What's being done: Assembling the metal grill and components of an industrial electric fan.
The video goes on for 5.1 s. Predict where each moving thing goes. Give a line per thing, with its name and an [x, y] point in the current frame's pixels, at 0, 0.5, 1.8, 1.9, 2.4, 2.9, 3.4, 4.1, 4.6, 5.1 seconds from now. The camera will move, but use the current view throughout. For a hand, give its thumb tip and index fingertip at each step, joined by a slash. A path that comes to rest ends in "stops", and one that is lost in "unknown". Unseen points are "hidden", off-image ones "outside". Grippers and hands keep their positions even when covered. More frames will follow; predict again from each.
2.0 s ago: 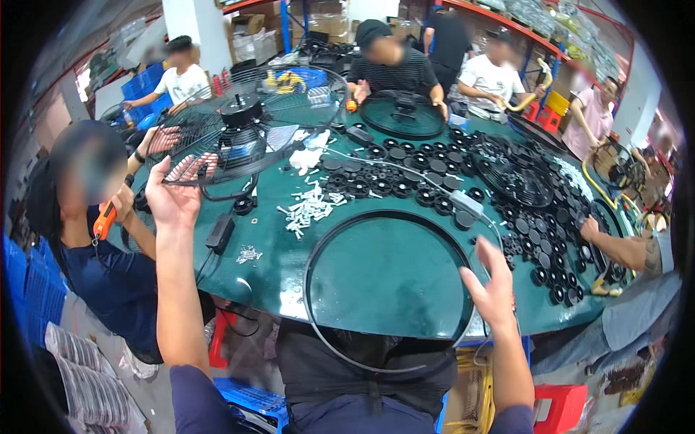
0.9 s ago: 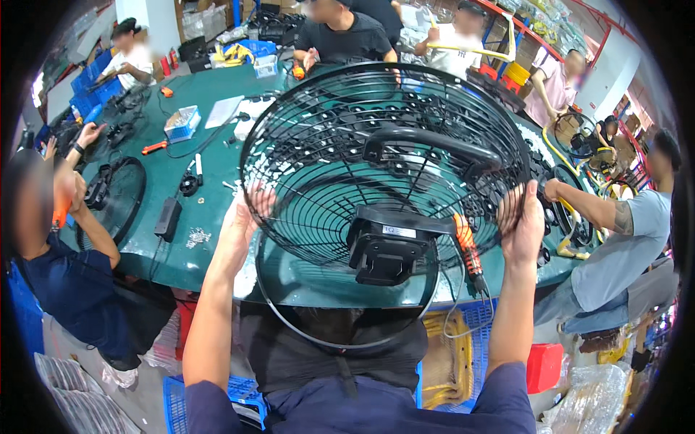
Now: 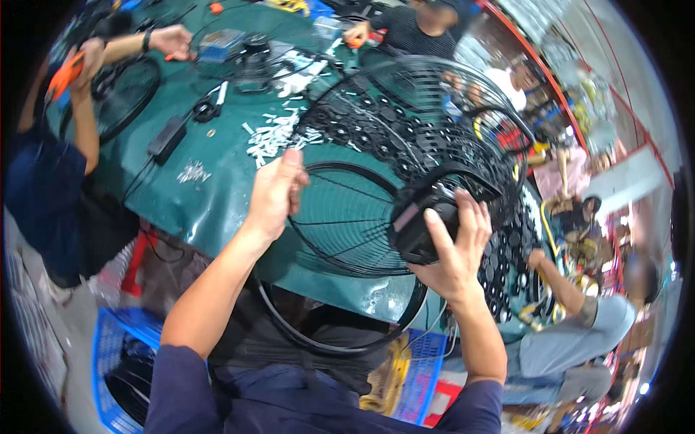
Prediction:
black wire fan grill with motor housing: [404, 174] [361, 235] [331, 245] [332, 246] [338, 257] [338, 243] [338, 243] [339, 239] [341, 233] [341, 233]
black fan rim ring: [339, 258] [339, 258] [331, 253] [331, 254] [333, 263] [331, 247] [331, 247] [333, 243] stops
orange electric screwdriver: [452, 275] [452, 275] [452, 275] [452, 275] [452, 275] [452, 275] [452, 275] [452, 275] [456, 270] [497, 299]
left hand: [289, 150]/[304, 177] [239, 213]/[244, 209] [251, 228]/[256, 210] [251, 227]/[256, 209] [246, 220]/[249, 206] [242, 202]/[245, 191] [244, 202]/[247, 189] [243, 203]/[244, 190] [185, 184]/[183, 178] [184, 182]/[180, 182]
right hand: [415, 248]/[428, 209] [404, 265]/[420, 198] [372, 279]/[376, 219] [375, 278]/[386, 221] [429, 296]/[434, 285] [424, 257]/[430, 248] [424, 253]/[429, 246] [424, 254]/[430, 246] [453, 271]/[462, 264] [512, 296]/[516, 278]

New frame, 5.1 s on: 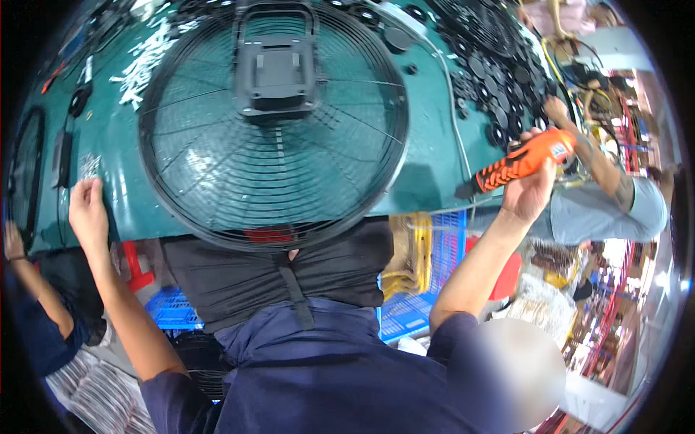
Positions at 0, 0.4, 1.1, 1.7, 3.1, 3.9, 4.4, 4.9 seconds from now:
black wire fan grill with motor housing: [275, 122] [275, 122] [275, 122] [269, 115] [272, 140] [268, 145] stops
black fan rim ring: [275, 128] [275, 128] [275, 128] [275, 128] [274, 147] [268, 151] stops
orange electric screwdriver: [523, 161] [514, 197] [452, 140] [426, 131] [439, 159] [496, 230] [470, 270] [414, 307]
left hand: [94, 181]/[93, 181] [85, 225]/[85, 215] [107, 122]/[115, 113] [130, 105]/[138, 97] [131, 117]/[138, 105] [95, 165]/[104, 153] [282, 279]/[298, 282] [276, 270]/[297, 274]
right hand: [545, 159]/[545, 131] [511, 189]/[527, 161] [467, 112]/[432, 98] [428, 107]/[409, 98] [451, 138]/[422, 120] [548, 239]/[527, 178] [546, 283]/[509, 248] [463, 379]/[435, 314]

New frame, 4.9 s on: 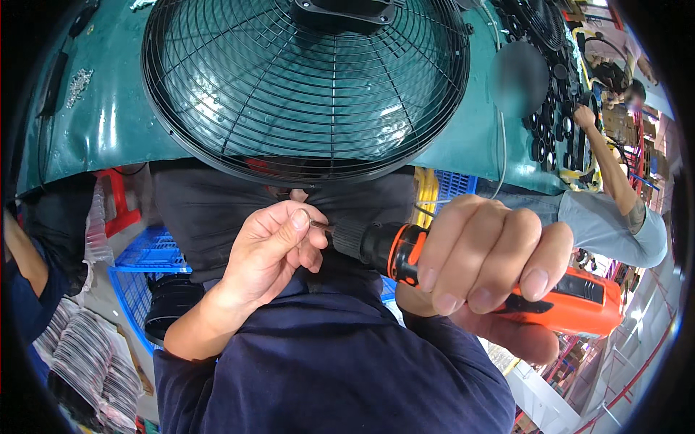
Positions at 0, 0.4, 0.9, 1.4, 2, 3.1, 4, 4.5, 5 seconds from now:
black wire fan grill with motor housing: [307, 63] [307, 63] [307, 63] [301, 73] [299, 74] [315, 73] [327, 64] stops
black fan rim ring: [306, 69] [306, 69] [306, 69] [298, 80] [297, 80] [314, 79] [324, 70] stops
orange electric screwdriver: [483, 277] [474, 263] [466, 251] [438, 205] [426, 237] [508, 126] [539, 190] [556, 228] [505, 267]
small silver screw: [313, 224] [314, 223] [321, 191] [267, 171] [262, 177] hidden hidden hidden hidden
left hand: [296, 211]/[320, 219] [303, 217]/[324, 215] [311, 193]/[325, 215] [293, 182]/[313, 178] [296, 184]/[316, 177] [250, 200]/[288, 183] [79, 103]/[76, 110] [87, 156]/[91, 146] [303, 211]/[317, 225]
right hand: [536, 363]/[541, 289] [540, 351]/[537, 279] [505, 349]/[506, 258] [496, 310]/[462, 153] [398, 342]/[369, 284] [527, 114]/[501, 100] [545, 177]/[549, 155] [549, 232]/[577, 183] [524, 307]/[557, 255]

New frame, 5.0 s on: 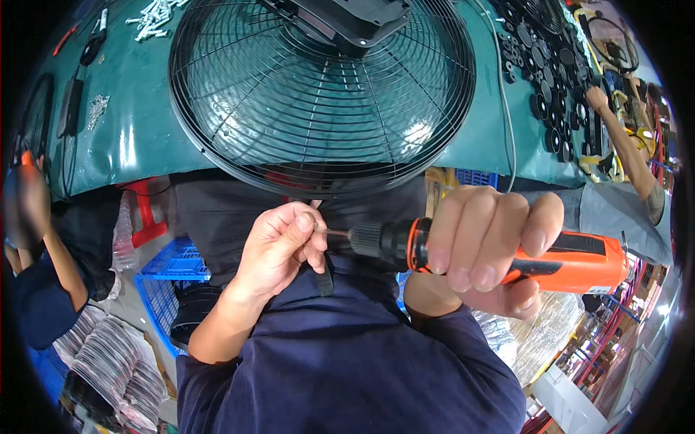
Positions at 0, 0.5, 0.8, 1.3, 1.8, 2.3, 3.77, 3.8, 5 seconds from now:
black wire fan grill with motor housing: [323, 74] [323, 74] [323, 74] [323, 74] [323, 74] [321, 90] [322, 115] [320, 118] [322, 73]
black fan rim ring: [321, 79] [321, 79] [321, 79] [321, 79] [321, 79] [320, 96] [322, 120] [320, 123] [321, 78]
orange electric screwdriver: [494, 255] [488, 258] [490, 253] [486, 224] [473, 218] [444, 161] [491, 211] [487, 214] [544, 193]
small silver screw: [323, 231] [328, 229] [335, 227] [343, 202] [346, 203] [298, 181] hidden hidden hidden
left hand: [305, 213]/[320, 227] [312, 223]/[325, 224] [326, 224]/[340, 223] [336, 203]/[343, 222] [340, 206]/[344, 222] [315, 208]/[321, 175] [296, 226]/[313, 209] [279, 216]/[298, 203] [101, 118]/[97, 120]
right hand: [521, 301]/[551, 238] [504, 297]/[533, 236] [499, 301]/[531, 240] [474, 282]/[491, 205] [473, 291]/[482, 200] [421, 227]/[410, 116] [486, 206]/[482, 183] [478, 212]/[477, 188] [541, 186]/[551, 153]

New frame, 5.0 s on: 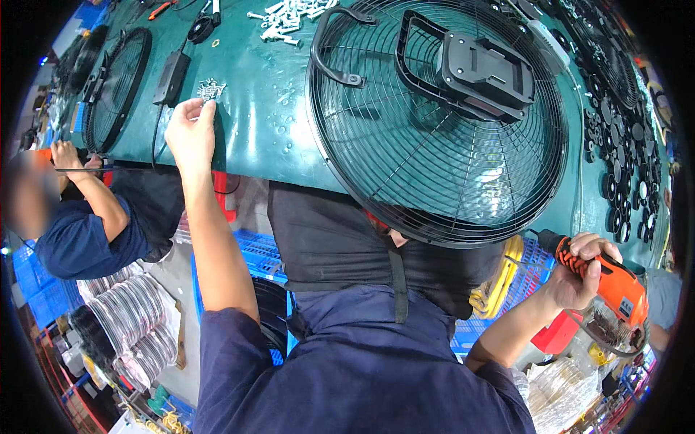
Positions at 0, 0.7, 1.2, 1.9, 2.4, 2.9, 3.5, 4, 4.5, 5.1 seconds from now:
black wire fan grill with motor housing: [438, 119] [438, 119] [438, 119] [438, 119] [438, 119] [440, 140] [443, 135] [441, 123] [415, 145] [435, 120]
black fan rim ring: [435, 124] [435, 124] [435, 124] [435, 124] [435, 124] [437, 144] [440, 140] [439, 127] [414, 149] [433, 125]
orange electric screwdriver: [597, 276] [599, 295] [538, 329] [536, 324] [530, 315] [517, 282] [520, 296] [569, 264] [567, 231] [593, 278]
small silver screw: hidden hidden [406, 263] [410, 263] [426, 240] [413, 236] [407, 241] [426, 235] hidden hidden
left hand: [209, 100]/[202, 100] [182, 109]/[184, 101] [398, 241]/[406, 263] [404, 257]/[420, 260] [419, 240]/[423, 262] [413, 231]/[424, 226] [415, 232]/[426, 224] [356, 196]/[393, 209] [347, 251]/[370, 244] [218, 133]/[211, 129]
right hand: [596, 269]/[610, 242] [601, 298]/[619, 267] [548, 368]/[579, 325] [535, 362]/[566, 322] [512, 346]/[543, 303] [506, 309]/[527, 247] [479, 331]/[485, 300] [564, 261]/[569, 242] [580, 218]/[563, 204] [596, 272]/[608, 247]

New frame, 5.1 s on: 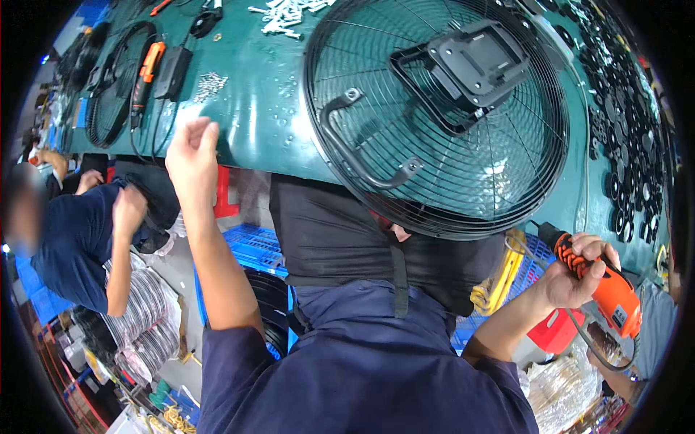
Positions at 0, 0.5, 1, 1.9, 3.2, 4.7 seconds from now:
black wire fan grill with motor housing: [437, 114] [437, 114] [437, 114] [437, 114] [436, 130] [441, 117]
black fan rim ring: [434, 118] [434, 118] [434, 118] [434, 118] [435, 134] [438, 122]
orange electric screwdriver: [595, 277] [600, 270] [570, 330] [538, 325] [521, 286] [545, 294]
small silver screw: hidden hidden hidden [411, 263] [424, 225] [419, 259]
left hand: [219, 126]/[213, 123] [210, 91]/[204, 91] [357, 236]/[363, 234] [404, 255]/[418, 254] [423, 231]/[432, 216] [421, 224]/[429, 214]
right hand: [598, 270]/[611, 246] [598, 252]/[609, 234] [580, 374]/[594, 331] [549, 379]/[568, 330] [500, 314]/[526, 258] [559, 343]/[508, 291]

